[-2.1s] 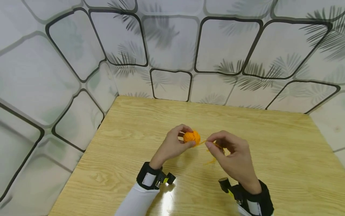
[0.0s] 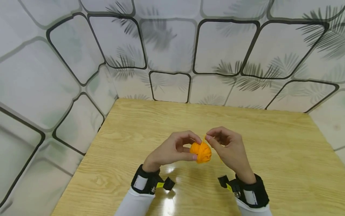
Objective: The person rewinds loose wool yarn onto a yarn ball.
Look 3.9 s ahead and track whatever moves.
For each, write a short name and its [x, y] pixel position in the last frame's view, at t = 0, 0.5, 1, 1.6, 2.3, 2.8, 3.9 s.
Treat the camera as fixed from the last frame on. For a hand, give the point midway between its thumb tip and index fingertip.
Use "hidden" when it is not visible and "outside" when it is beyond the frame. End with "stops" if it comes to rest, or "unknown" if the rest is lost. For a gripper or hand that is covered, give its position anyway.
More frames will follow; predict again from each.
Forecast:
orange yarn ball: [201, 152] [192, 137] [199, 141] [192, 132] [195, 135] [189, 126] [198, 141]
left hand: [199, 149] [193, 136] [195, 139] [193, 133] [190, 132] [188, 126] [197, 140]
right hand: [207, 136] [199, 142] [205, 135] [198, 138] [201, 135] [197, 139] [200, 135]

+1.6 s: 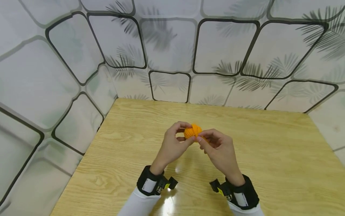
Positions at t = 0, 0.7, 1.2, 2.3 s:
orange yarn ball: [192, 132] [195, 135] [189, 126] [198, 141]
left hand: [193, 132] [190, 132] [188, 126] [197, 140]

